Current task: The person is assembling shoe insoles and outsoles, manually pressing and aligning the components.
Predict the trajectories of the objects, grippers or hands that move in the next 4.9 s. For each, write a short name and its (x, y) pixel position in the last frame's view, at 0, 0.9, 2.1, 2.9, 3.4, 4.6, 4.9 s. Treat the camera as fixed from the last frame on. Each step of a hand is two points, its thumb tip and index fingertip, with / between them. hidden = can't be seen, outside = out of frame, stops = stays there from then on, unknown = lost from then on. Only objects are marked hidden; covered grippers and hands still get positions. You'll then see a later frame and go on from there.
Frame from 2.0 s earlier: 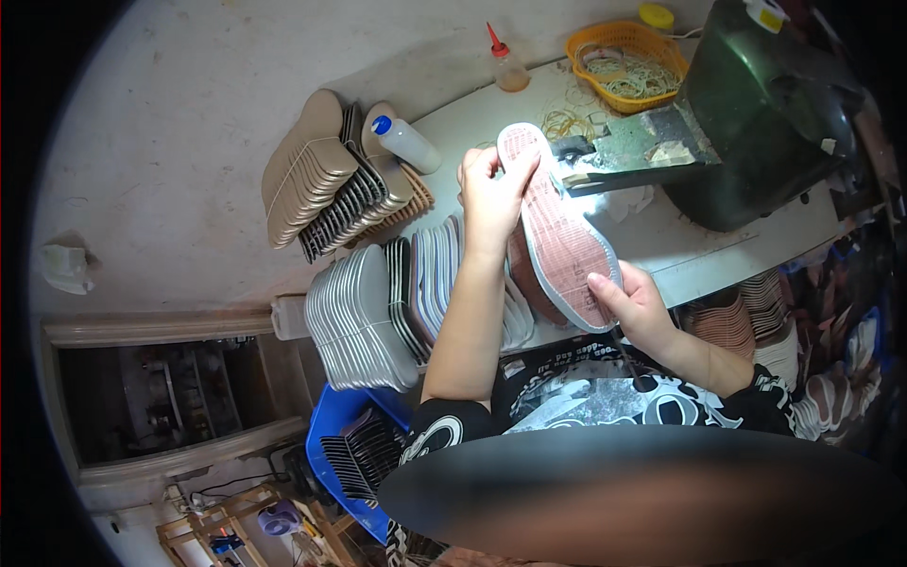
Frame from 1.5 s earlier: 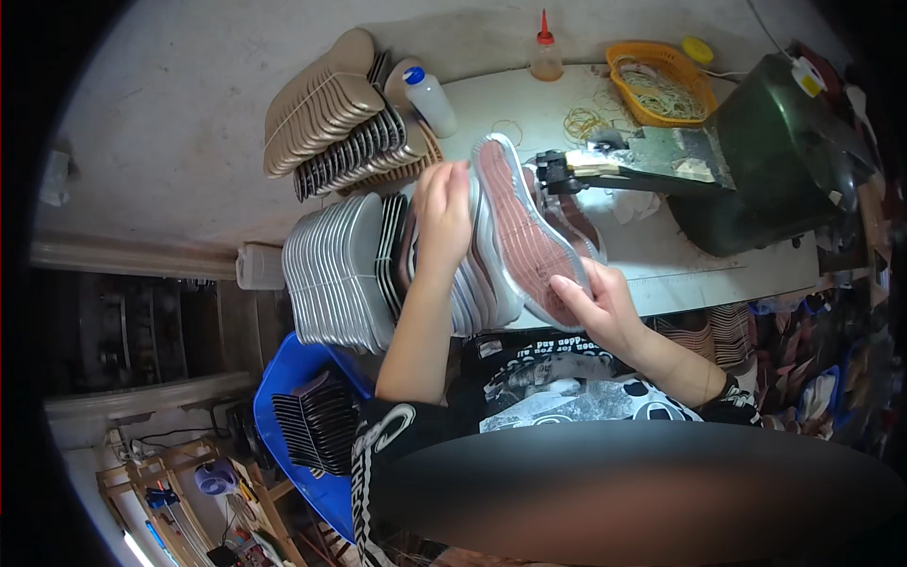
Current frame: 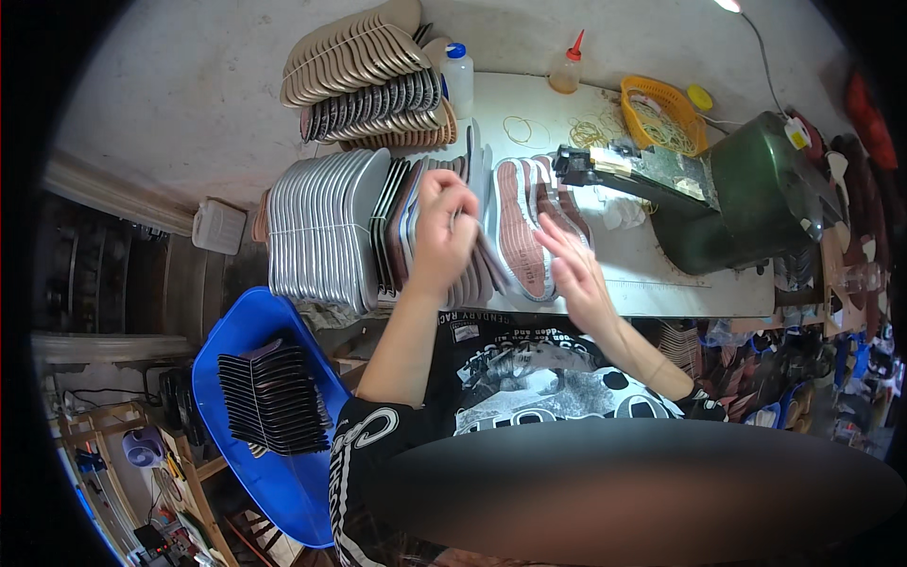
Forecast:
pink insole with white-grey edging: (482, 213) (570, 263) (580, 177) (566, 147) (543, 151) (586, 204) (585, 196)
left hand: (468, 221)/(472, 217) (575, 247)/(574, 227) (574, 123)/(548, 117) (572, 151)/(558, 134) (560, 149)/(542, 145) (582, 165)/(550, 183) (584, 152)/(550, 175)
right hand: (536, 274)/(544, 229) (576, 297)/(542, 272) (606, 227)/(581, 231) (602, 178)/(573, 175) (607, 169)/(578, 172) (602, 193)/(579, 205) (591, 272)/(568, 281)

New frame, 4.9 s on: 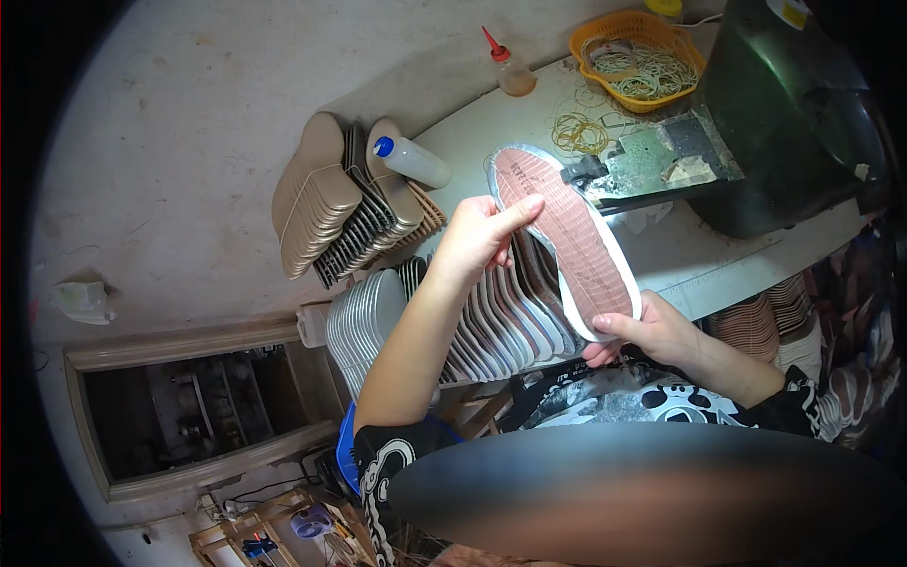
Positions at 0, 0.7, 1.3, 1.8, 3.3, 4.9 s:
pink insole with white-grey edging: (567, 241) (535, 181) (512, 198) (491, 243) (580, 243) (529, 339)
left hand: (540, 197)/(525, 232) (541, 195)/(547, 152) (531, 192)/(515, 178) (530, 212)/(514, 220) (552, 184)/(521, 223) (514, 327)/(499, 297)
right hand: (596, 328)/(585, 333) (562, 223)/(542, 242) (567, 210)/(542, 233) (565, 198)/(543, 222) (607, 265)/(593, 269) (557, 367)/(566, 349)

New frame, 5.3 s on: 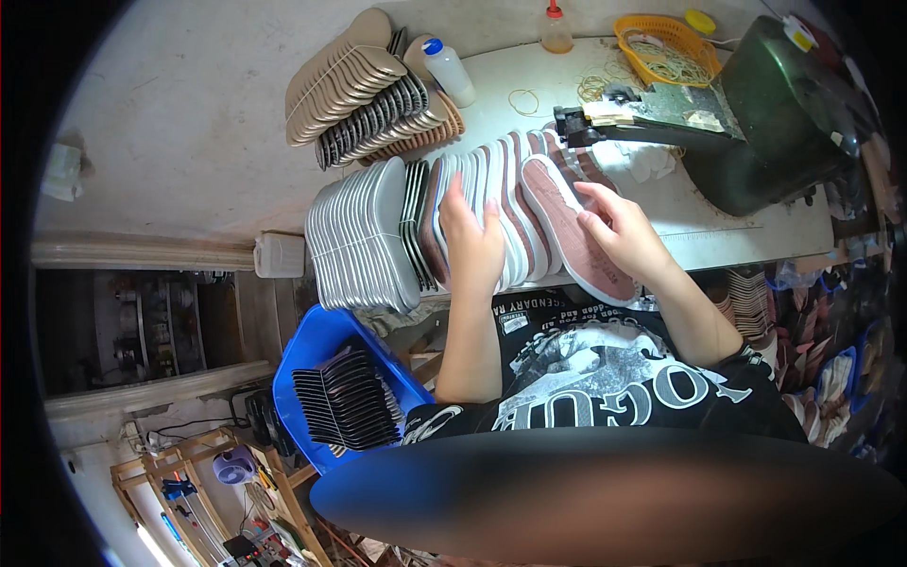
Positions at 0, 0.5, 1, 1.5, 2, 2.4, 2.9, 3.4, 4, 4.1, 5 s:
pink insole with white-grey edging: (578, 231) (580, 216) (549, 213) stops
pink insole with white-grey edging: hidden hidden (506, 196) (532, 205) (579, 204) (565, 174) (587, 139) (580, 126) (555, 109) (545, 109) (603, 179)
left hand: (490, 198)/(458, 176) (559, 228)/(531, 208) (508, 208)/(499, 217) (530, 204)/(478, 175) (589, 217)/(578, 187) (576, 141)/(547, 115) (580, 85)/(560, 81) (565, 49)/(510, 43) (571, 106)/(554, 100) (571, 108)/(555, 104) (595, 131)/(576, 157)
right hand: (584, 216)/(579, 197) (605, 216)/(585, 196) (570, 231)/(562, 198) (588, 266)/(570, 221) (604, 231)/(593, 238) (592, 221)/(596, 231) (625, 177)/(607, 178) (615, 162)/(589, 170) (605, 121)/(577, 134) (606, 121)/(579, 135) (608, 146)/(594, 151)

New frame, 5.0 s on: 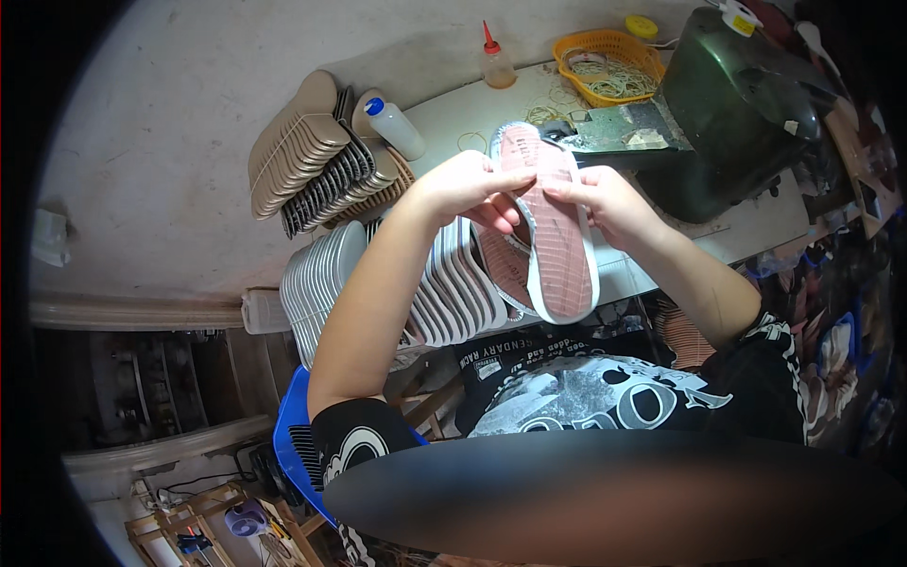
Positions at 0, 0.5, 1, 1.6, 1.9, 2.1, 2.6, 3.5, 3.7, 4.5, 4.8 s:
pink insole with white-grey edging: (550, 220) (540, 191) (523, 151) (498, 157) (482, 159) (479, 170) (467, 164) (474, 221) (529, 232) (519, 191) (513, 253)
left hand: (535, 174)/(521, 201) (514, 148)/(499, 175) (497, 102)/(463, 77) (520, 156)/(499, 143) (512, 150)/(498, 157) (514, 151)/(500, 170) (508, 147)/(502, 156) (514, 159)/(508, 184) (520, 149)/(517, 183) (504, 122)/(501, 154) (483, 202)/(506, 200)
right hand: (550, 187)/(539, 193) (563, 266)/(557, 278) (544, 190)/(529, 202) (550, 156)/(527, 178) (544, 144)/(521, 166) (545, 146)/(523, 162) (531, 161)/(515, 166) (540, 150)/(522, 166) (538, 152)/(529, 170) (537, 219)/(526, 225) (540, 296)/(526, 299)

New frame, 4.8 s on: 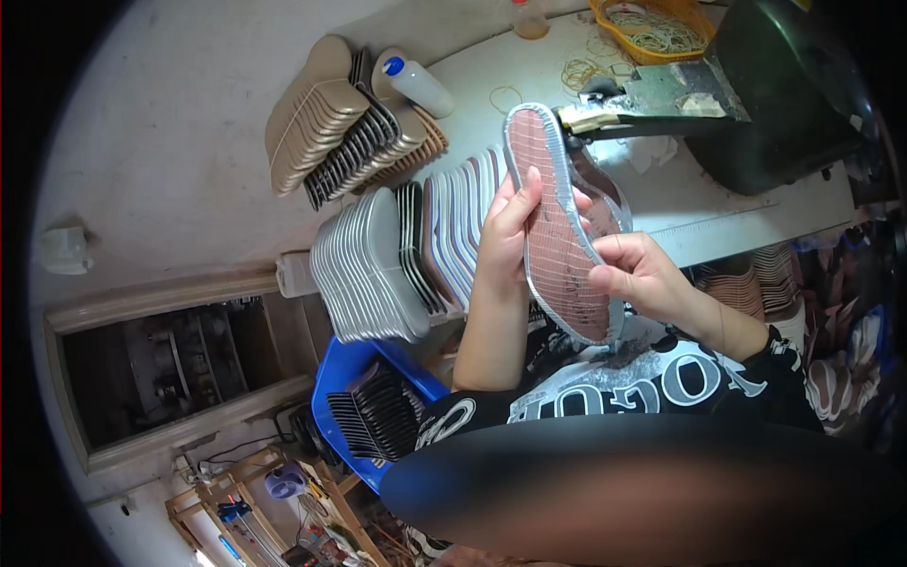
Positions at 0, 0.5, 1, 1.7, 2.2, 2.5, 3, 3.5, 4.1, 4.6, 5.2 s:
pink insole with white-grey edging: (557, 227) (580, 321) (570, 294) (547, 275) (535, 285) (534, 274) (544, 233) (591, 147) (528, 268) (608, 349) (549, 245)
left hand: (523, 170)/(549, 166) (551, 235)/(616, 224) (562, 224)/(549, 191) (564, 234)/(562, 216) (545, 226)/(547, 207) (549, 223)/(540, 207) (512, 168)/(501, 154) (571, 72)/(551, 81) (546, 215)/(475, 177) (637, 317)/(606, 314) (536, 244)/(523, 231)
right hand: (586, 276)/(571, 277) (579, 323)/(580, 337) (602, 285)/(602, 269) (585, 265)/(590, 255) (586, 267)/(591, 254) (583, 253)/(588, 243) (618, 223)/(607, 190) (638, 172)/(622, 181) (611, 275)/(590, 260) (606, 293)/(589, 254) (583, 253)/(590, 243)

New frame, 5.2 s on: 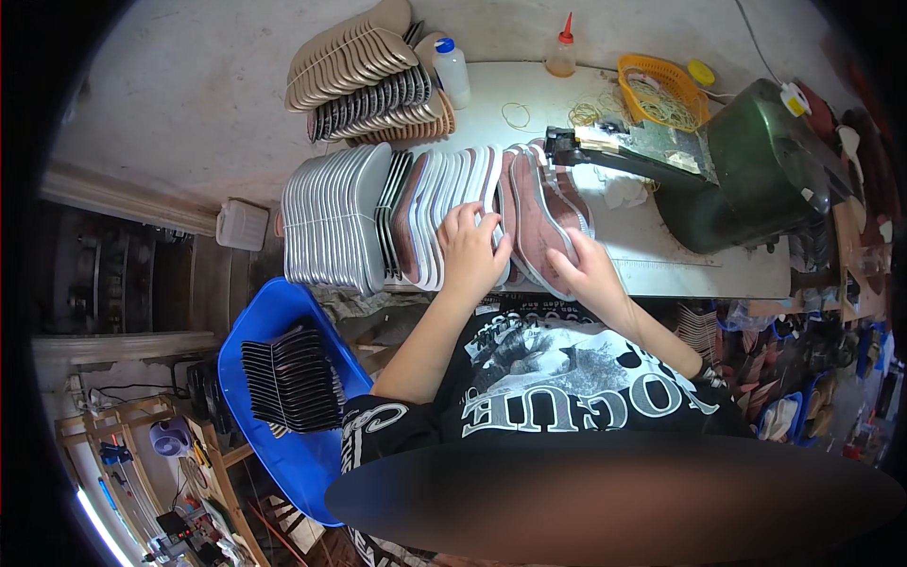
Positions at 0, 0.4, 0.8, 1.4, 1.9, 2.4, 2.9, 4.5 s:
pink insole with white-grey edging: (540, 224) (518, 222) stops
pink insole with white edging: hidden hidden (484, 184) (549, 199) (574, 220) (569, 192) (570, 168) (546, 132)
left hand: (506, 240)/(498, 225) (468, 222)/(459, 219) (482, 210)/(475, 215) (533, 192)/(500, 153) (578, 188)/(570, 166) (596, 202)/(568, 158) (571, 119)/(554, 112) (570, 133)/(552, 129)
right hand: (551, 255)/(557, 250) (532, 243)/(545, 205) (518, 244)/(512, 214) (572, 230)/(552, 225) (591, 245)/(546, 234) (570, 237)/(576, 239) (596, 209)/(576, 197) (595, 152)/(568, 162)

